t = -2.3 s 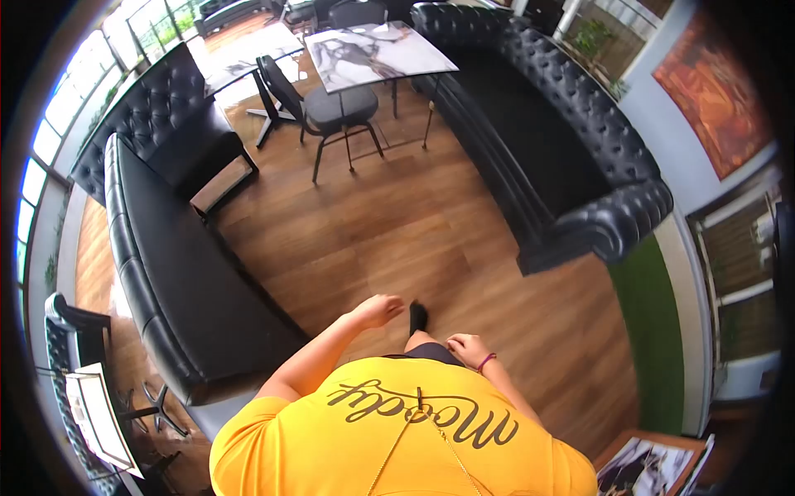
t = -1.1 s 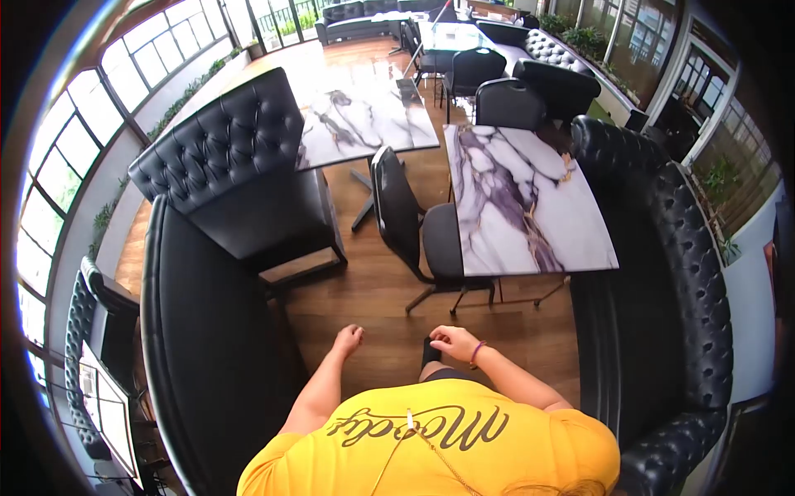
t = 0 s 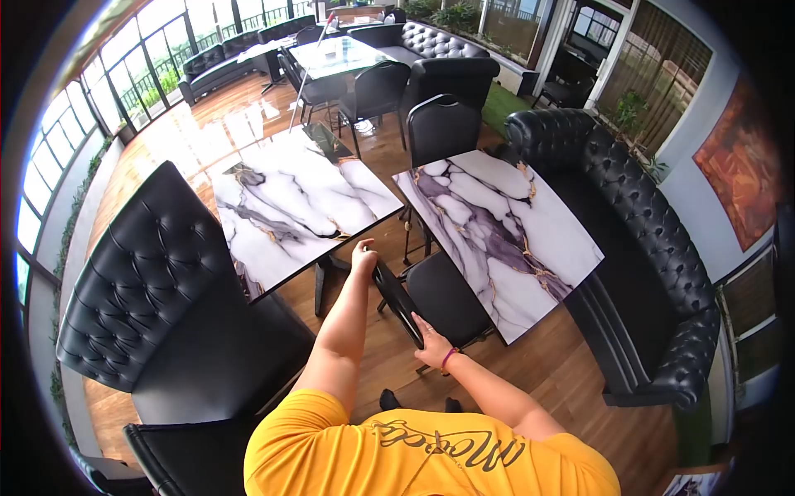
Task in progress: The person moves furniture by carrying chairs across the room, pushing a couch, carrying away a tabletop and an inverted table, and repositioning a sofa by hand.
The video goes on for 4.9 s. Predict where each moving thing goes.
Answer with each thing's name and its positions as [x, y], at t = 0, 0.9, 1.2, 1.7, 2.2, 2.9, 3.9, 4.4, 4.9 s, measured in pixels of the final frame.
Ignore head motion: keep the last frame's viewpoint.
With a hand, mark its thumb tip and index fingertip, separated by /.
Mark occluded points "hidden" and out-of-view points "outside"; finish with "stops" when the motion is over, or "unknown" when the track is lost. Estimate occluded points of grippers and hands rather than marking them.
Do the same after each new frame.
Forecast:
black padded chair: [425, 301] [427, 371] [414, 389] [415, 391] [438, 431] [483, 476] outside outside outside
left hand: [376, 256]/[373, 240] [369, 419]/[361, 406] [376, 457]/[358, 449] [383, 450]/[384, 452] outside outside outside outside outside
right hand: [418, 350]/[416, 312] [481, 439]/[456, 426] [498, 437]/[477, 429] [494, 423]/[476, 417] [535, 424]/[514, 430] [558, 444]/[541, 454] [604, 463]/[588, 468] outside outside

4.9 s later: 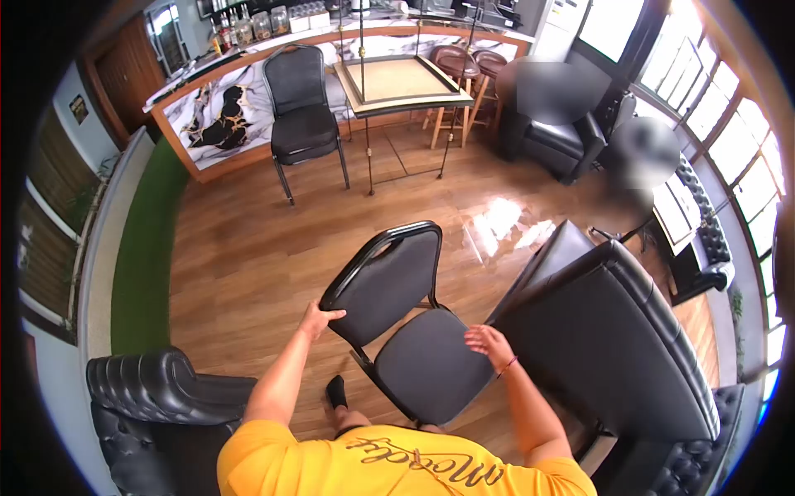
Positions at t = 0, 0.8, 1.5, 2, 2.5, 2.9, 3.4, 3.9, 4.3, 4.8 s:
black padded chair: [410, 325] [462, 368] [274, 205] [252, 114] [257, 146] [265, 116] [304, 87] [317, 99] [340, 76] [352, 81]
left hand: [345, 314]/[343, 303] [414, 390]/[399, 376] [182, 183]/[169, 168] [166, 82]/[166, 78] [180, 98]/[181, 98] [212, 64]/[212, 70] [274, 58]/[268, 66] [264, 101]/[261, 105] [314, 177]/[323, 193] [322, 167]/[329, 184]
right hand: [483, 328]/[472, 329] [546, 267]/[522, 284] [492, 103]/[459, 84] [372, 14]/[367, 7] [356, 37]/[358, 34] [345, 24]/[349, 32] [365, 40]/[359, 46] [362, 48]/[360, 54] [366, 45]/[370, 47] [373, 80]/[380, 78]

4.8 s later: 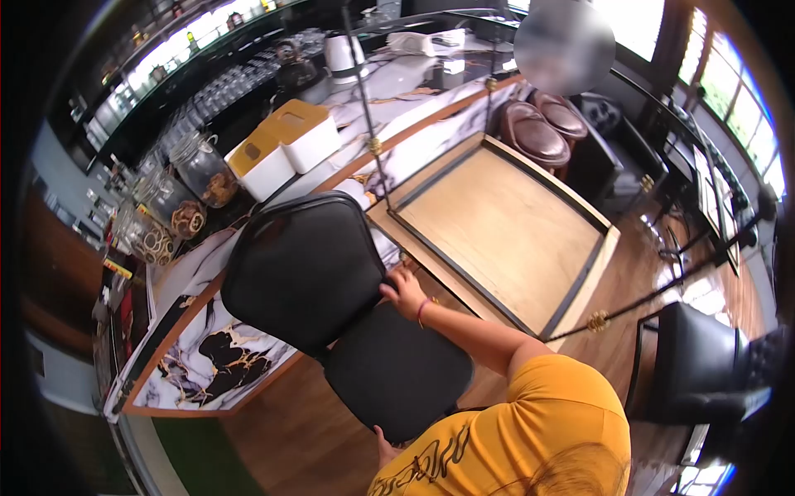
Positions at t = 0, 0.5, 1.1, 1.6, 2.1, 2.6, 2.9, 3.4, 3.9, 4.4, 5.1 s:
black padded chair: [354, 322] [437, 334] [629, 453] stops
left hand: [376, 428]/[390, 430] [407, 407]/[411, 414] [567, 410]/[560, 410] [635, 399]/[629, 396] [683, 425]/[682, 420] [672, 489]/[670, 485] [684, 474]/[683, 472] unknown
right hand: [382, 289]/[388, 271] [542, 429]/[546, 429] [595, 492]/[591, 492] outside outside outside outside unknown

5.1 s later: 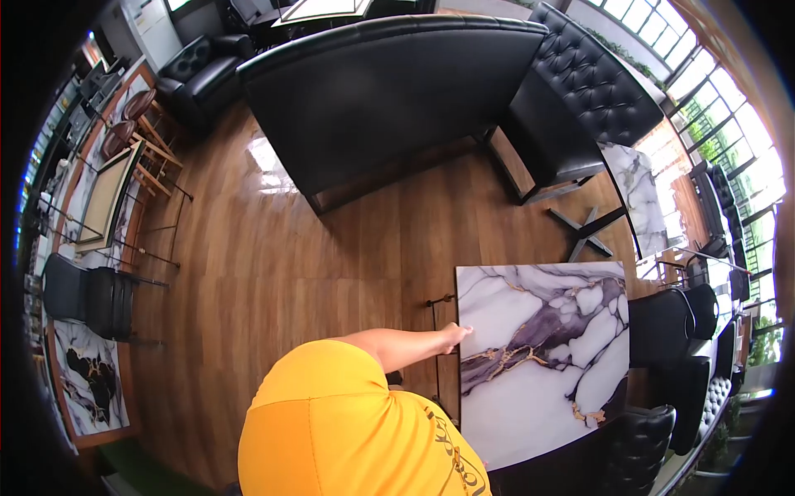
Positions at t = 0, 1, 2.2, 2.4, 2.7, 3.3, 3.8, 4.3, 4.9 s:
purple-veined marble table with thin metal legs: [547, 353] [521, 339] [518, 342] [524, 345] [521, 356] [528, 361] stops
black padded chair: [658, 327] [658, 327] [658, 327] [658, 327] [658, 327] [658, 327] [658, 327] [654, 278] [666, 241]
left hand: [474, 328]/[466, 332] [464, 251]/[445, 258] [459, 250]/[440, 258] [454, 259]/[440, 266] [427, 294]/[413, 293] [452, 213]/[448, 213] [553, 192]/[548, 189] [691, 279]/[690, 277] [670, 218]/[669, 216]
right hand: [492, 461]/[475, 463] [536, 444]/[514, 449] [529, 450]/[514, 461] [530, 419]/[535, 430] [502, 285]/[519, 295] [499, 283]/[517, 287] [563, 279]/[571, 289] [598, 254]/[602, 268] [597, 255]/[603, 268]

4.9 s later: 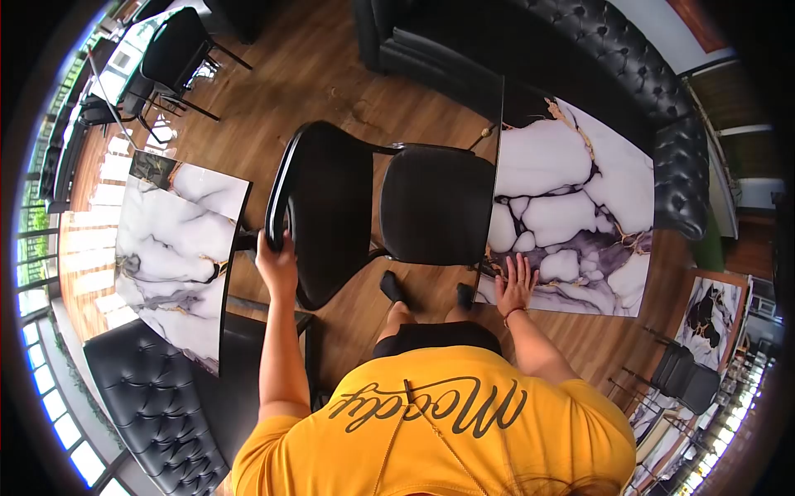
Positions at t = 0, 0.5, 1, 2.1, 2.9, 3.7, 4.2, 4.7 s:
black padded chair: [379, 208] [363, 260] [356, 270] [340, 347] [350, 356] [341, 344] [382, 346] [383, 354]
left hand: [287, 232]/[283, 239] [305, 332]/[298, 333] [275, 300]/[275, 309] [277, 446]/[285, 446] [291, 419]/[296, 420] [281, 417]/[293, 408] [421, 445]/[418, 440] [372, 455]/[372, 452]

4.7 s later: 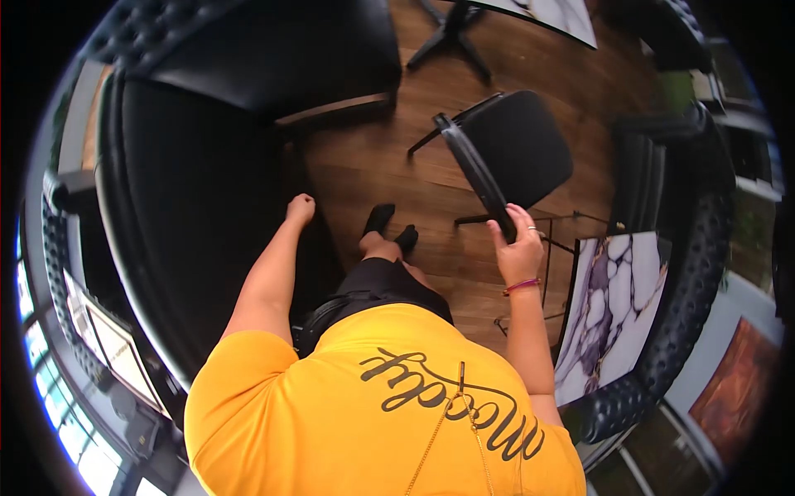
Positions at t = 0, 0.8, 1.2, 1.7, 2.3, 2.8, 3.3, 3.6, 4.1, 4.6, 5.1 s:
black padded chair: [503, 161] [487, 167] [540, 153] [587, 150] [591, 184] [614, 241] [559, 236] [558, 257] [553, 404] outside outside
left hand: [312, 200]/[313, 201] [323, 253]/[317, 258] [413, 154]/[401, 114] [491, 113]/[519, 122] [523, 206]/[541, 220] [555, 112]/[558, 120] [568, 152]/[562, 149] [577, 157]/[569, 157] [583, 236]/[567, 244] [561, 379]/[546, 379] [542, 449]/[531, 449]
right hand: [493, 223]/[511, 208] [498, 233]/[516, 222] [517, 223]/[533, 215] [550, 225]/[567, 214] [581, 265]/[568, 278] [589, 290]/[586, 296] [582, 291]/[577, 300] [565, 331]/[562, 336] outside outside outside

